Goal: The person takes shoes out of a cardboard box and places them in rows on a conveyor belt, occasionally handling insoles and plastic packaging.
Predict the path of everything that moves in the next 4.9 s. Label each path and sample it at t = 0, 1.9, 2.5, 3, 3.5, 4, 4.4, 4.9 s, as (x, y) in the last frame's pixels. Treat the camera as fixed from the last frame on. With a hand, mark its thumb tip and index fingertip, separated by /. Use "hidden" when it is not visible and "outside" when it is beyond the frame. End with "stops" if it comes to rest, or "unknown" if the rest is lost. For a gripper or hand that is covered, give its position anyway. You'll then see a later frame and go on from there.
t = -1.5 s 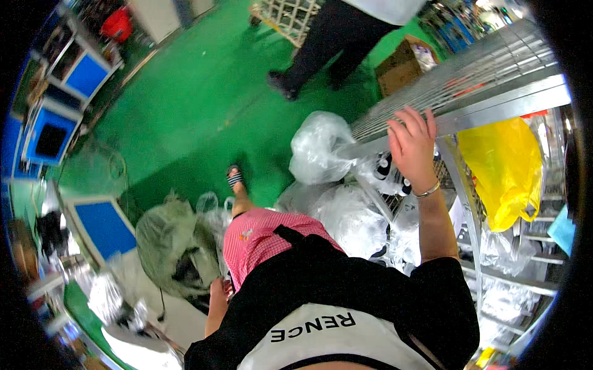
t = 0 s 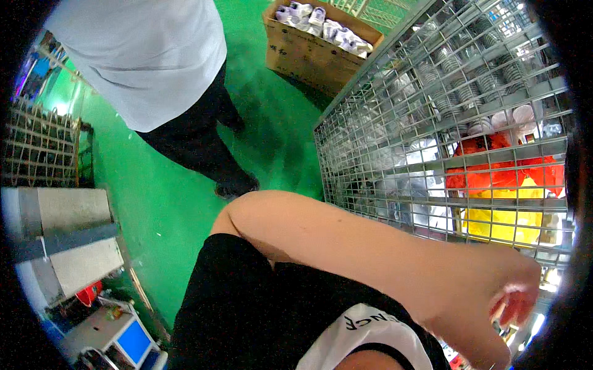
large cardboard box of sneakers: (320, 48) (322, 35) (317, 46) (312, 60) (294, 81) (293, 128) (280, 139) (263, 154)
left hand: (485, 349)/(504, 313) (267, 33)/(260, 36) (257, 83)/(255, 86) (256, 102)/(254, 106) (240, 123)/(238, 129) (249, 173)/(252, 176) (332, 224)/(328, 226) (368, 285)/(365, 282)
right hand: (441, 264)/(443, 258) (427, 51)/(444, 45) (386, 50)/(393, 42) (219, 265)/(219, 269) (221, 265)/(223, 267) (235, 334)/(233, 333) (279, 311)/(277, 308) (237, 261)/(237, 256)

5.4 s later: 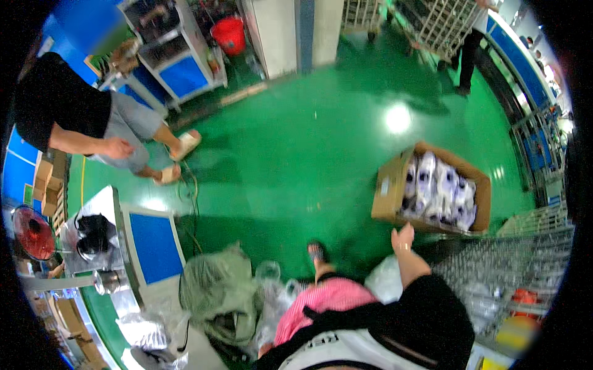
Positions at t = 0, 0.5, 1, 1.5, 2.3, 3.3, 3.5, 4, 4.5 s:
large cardboard box of sneakers: (432, 190) (432, 191) (426, 196) (411, 209) (325, 260) stops
pair of white and lavender sneakers: hidden hidden hidden hidden (296, 258) (290, 268) (289, 270) (248, 321) (255, 365)
left hand: (277, 333)/(277, 333) (249, 303)/(249, 305) (249, 330)/(252, 334) (259, 351)/(263, 351) outside (296, 304)/(296, 289) (295, 309)/(301, 291) (238, 343)/(233, 334) outside
right hand: (395, 231)/(409, 223) (396, 205)/(405, 203) (395, 208)/(396, 208) (367, 228)/(367, 227) (272, 312)/(274, 310) (309, 302)/(309, 298) (304, 308)/(303, 302) (324, 302)/(322, 294) (285, 306)/(281, 299)

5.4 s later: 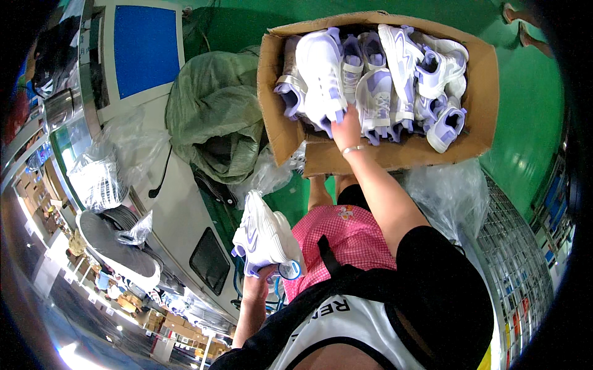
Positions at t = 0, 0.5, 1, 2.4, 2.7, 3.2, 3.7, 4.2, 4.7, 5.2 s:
pair of white and lavender sneakers: (267, 239) (269, 242) (273, 240) (185, 308) (182, 295) (189, 299) stops
pair of white and lavender sneakers: (326, 76) (315, 70) (312, 58) (141, 335) (134, 290) (141, 282) (141, 278) (163, 328) stops
clear plastic container: hidden hidden hidden (163, 314) (163, 314) (163, 306) (210, 347) (205, 343) (191, 317) (190, 311)
left hand: (276, 266)/(265, 245) (281, 270)/(270, 249) (290, 266)/(290, 258) (200, 310)/(197, 309) (194, 298)/(190, 293) (172, 293)/(171, 292) (221, 351)/(222, 347) (211, 345)/(212, 343) (198, 323)/(195, 326) (211, 321)/(209, 324)
right hand: (334, 116)/(344, 103) (312, 118)/(311, 103) (300, 113)/(291, 87) (153, 327)/(137, 315) (143, 274)/(131, 266) (150, 263)/(140, 261) (125, 265)/(121, 258) (148, 309)/(144, 305) (176, 320)/(174, 318) (175, 315)/(173, 313)

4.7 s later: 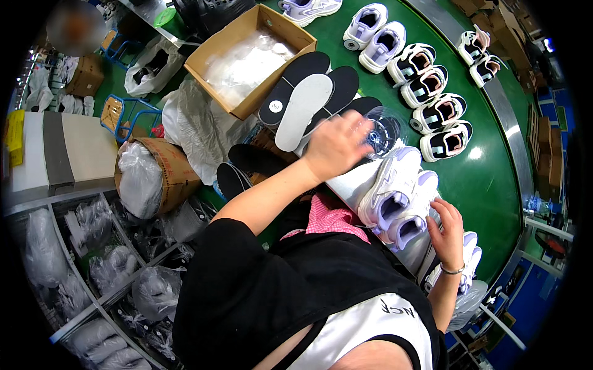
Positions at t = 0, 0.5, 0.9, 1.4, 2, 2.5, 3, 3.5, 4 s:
white insole: (303, 111) (315, 93) (311, 92) (311, 92) (311, 92) (311, 92) hidden hidden hidden
small open cardboard shoebox: (250, 61) (250, 61) (252, 61) (248, 55) (196, 149) (227, 278) (255, 262) (267, 259) (267, 265)
black insole with white sticker: hidden hidden hidden hidden (225, 293) (225, 293) (225, 293) (232, 285) (240, 295)
left hand: (367, 152)/(370, 123) (315, 112)/(310, 89) (245, 77)/(208, 76) (229, 97)/(210, 88) (221, 200)/(200, 192) (274, 292)/(261, 295) (246, 299)/(247, 307) (242, 284)/(246, 289) (248, 296)/(252, 298)
right hand: (431, 221)/(435, 206) (430, 229)/(434, 215) (426, 231)/(430, 219) (412, 216)/(414, 202) (346, 214)/(340, 183) (259, 291)/(253, 260) (275, 266)/(273, 253) (277, 267)/(281, 253) (279, 270)/(280, 256)

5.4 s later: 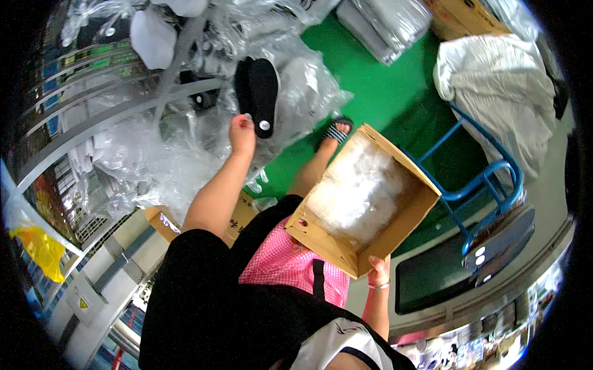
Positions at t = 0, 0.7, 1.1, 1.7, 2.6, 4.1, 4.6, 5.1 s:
small open cardboard shoebox: (363, 201) (361, 212) (361, 212) (352, 203) (357, 219) (333, 162) (333, 164) (327, 173)
clear plastic bag: (190, 162) (190, 162) (190, 160) (141, 266) (349, 101) (374, 93) (408, 123) (389, 105)
left hand: (250, 119)/(246, 117) (247, 164)/(243, 161) (219, 183)/(199, 198) (172, 287)/(144, 283) (295, 191)/(287, 123) (288, 132)/(300, 95) (308, 117)/(323, 109) (329, 127)/(338, 124)
right hand: (374, 260)/(380, 235) (368, 265)/(376, 244) (374, 262)/(380, 238) (375, 268)/(383, 236) (360, 274)/(376, 237) (407, 119)/(398, 112) (419, 161)/(416, 151) (396, 219)/(393, 224)

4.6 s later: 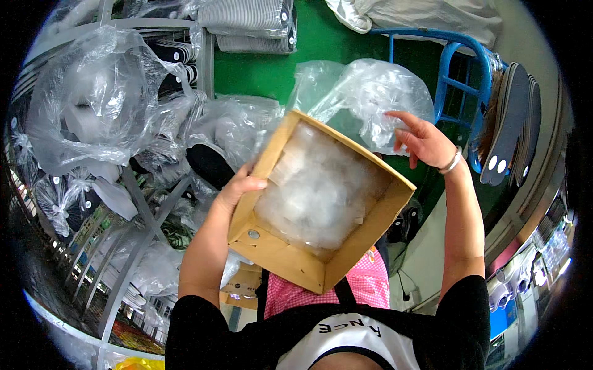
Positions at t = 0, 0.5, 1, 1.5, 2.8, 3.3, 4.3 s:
small open cardboard shoebox: (318, 201) (324, 206) (312, 151) (324, 142) (251, 98) (231, 130) hidden
clear plastic bag: (361, 102) (323, 111) (333, 73) (314, 93) (255, 39) (274, 82) (325, 142)
left hand: (262, 184)/(276, 155) (293, 167)/(303, 151) (260, 144)/(276, 138) (241, 143)/(255, 129) (206, 96)/(196, 104) (185, 128)/(178, 133) unknown
right hand: (396, 136)/(388, 124) (403, 226)/(402, 234) (381, 166)/(383, 148) (373, 129)/(364, 130) (303, 76)/(295, 83) (292, 92)/(292, 92) (309, 198)/(305, 176)

